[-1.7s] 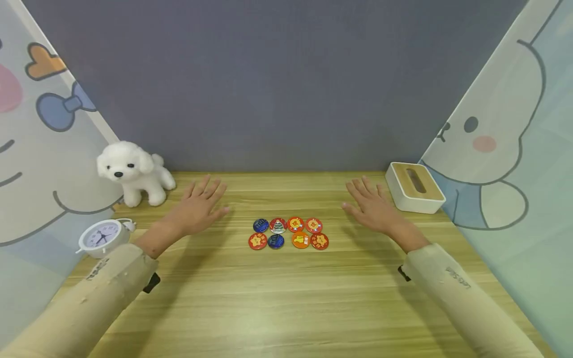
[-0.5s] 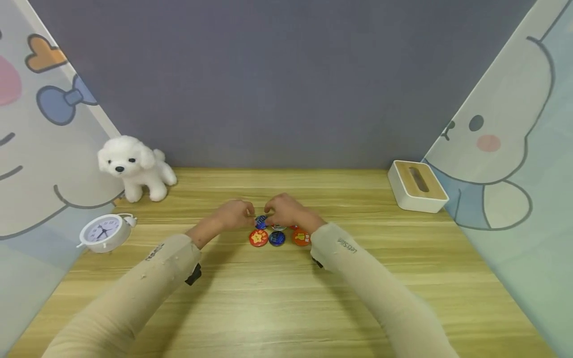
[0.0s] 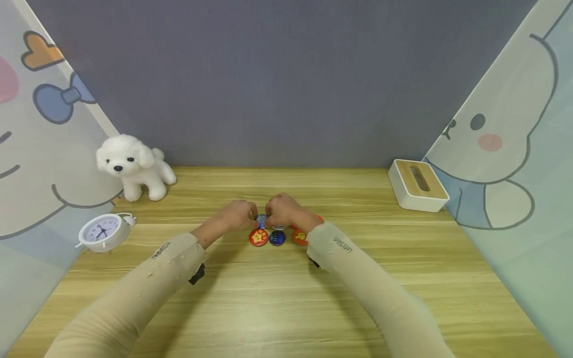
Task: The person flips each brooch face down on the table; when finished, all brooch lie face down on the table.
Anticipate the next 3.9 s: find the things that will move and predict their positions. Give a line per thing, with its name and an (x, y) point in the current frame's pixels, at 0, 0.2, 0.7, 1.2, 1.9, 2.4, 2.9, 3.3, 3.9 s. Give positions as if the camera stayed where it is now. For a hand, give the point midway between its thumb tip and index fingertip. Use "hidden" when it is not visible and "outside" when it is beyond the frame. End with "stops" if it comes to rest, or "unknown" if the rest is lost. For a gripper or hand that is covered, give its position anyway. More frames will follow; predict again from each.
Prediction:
left hand: (254, 223) (255, 223) (255, 223) (253, 225) (251, 218) (253, 216) (253, 215) (253, 211) (253, 217)

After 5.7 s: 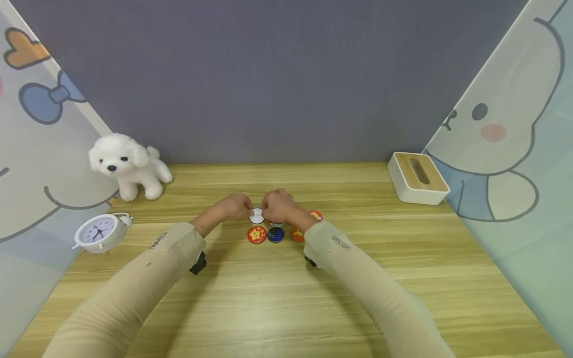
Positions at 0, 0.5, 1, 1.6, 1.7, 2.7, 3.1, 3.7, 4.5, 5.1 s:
round red and white patterned brooch: (277, 223) (277, 223) (277, 223) (277, 223) (277, 223) (276, 219) (276, 218) (278, 217) (275, 211) (278, 209)
left hand: (248, 216) (251, 214) (250, 215) (251, 213) (253, 212) (268, 221) (268, 221) (269, 219) (266, 212) (263, 206)
right hand: (264, 217) (266, 218) (267, 218) (267, 213) (268, 211) (278, 220) (280, 222) (281, 218) (271, 218) (278, 210)

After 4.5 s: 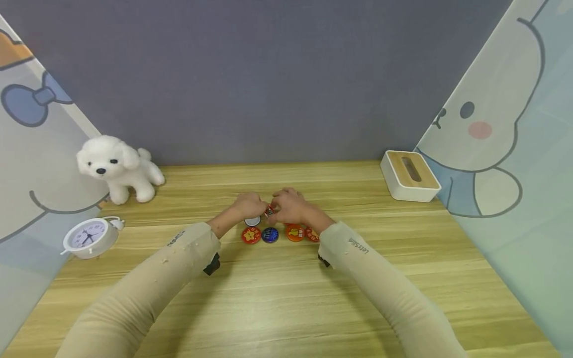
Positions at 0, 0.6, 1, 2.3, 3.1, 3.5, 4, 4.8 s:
right hand: (266, 218) (272, 210) (272, 207) (273, 209) (275, 213) stops

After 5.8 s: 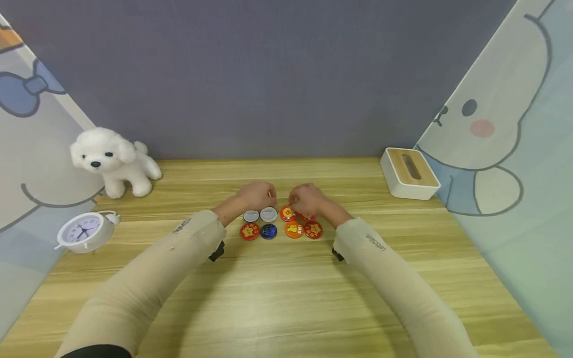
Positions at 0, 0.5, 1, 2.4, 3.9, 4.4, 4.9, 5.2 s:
left hand: (273, 203) (279, 211) (281, 214) (283, 217) (277, 207) stops

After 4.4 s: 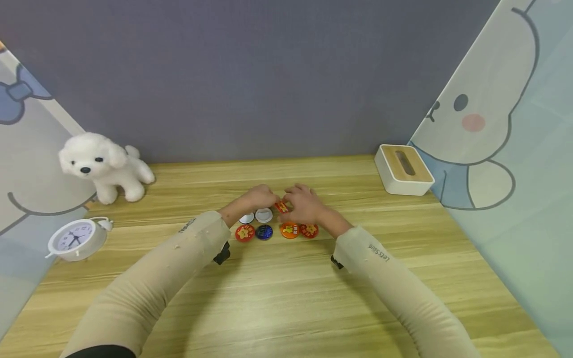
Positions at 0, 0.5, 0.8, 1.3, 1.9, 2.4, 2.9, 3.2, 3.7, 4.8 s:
right hand: (279, 213) (283, 208) (285, 205) (287, 201) (286, 205) (288, 208) (290, 210) stops

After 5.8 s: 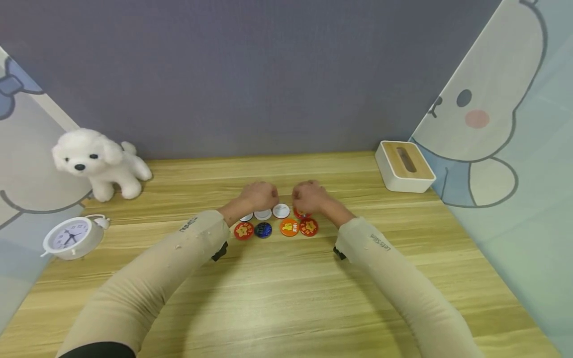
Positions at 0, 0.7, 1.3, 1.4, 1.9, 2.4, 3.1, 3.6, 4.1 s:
round red brooch with yellow star and pink accents: (300, 213) (300, 213) (302, 211) (302, 211) (302, 210) (303, 208) (300, 202) stops
left hand: (276, 202) (292, 211) (295, 216) (296, 216) (296, 216) (298, 212) (291, 201) (293, 201) (295, 197)
right hand: (294, 203) (306, 210) (305, 212) (305, 212) (305, 211) (308, 209) (300, 208) (301, 208) (305, 202)

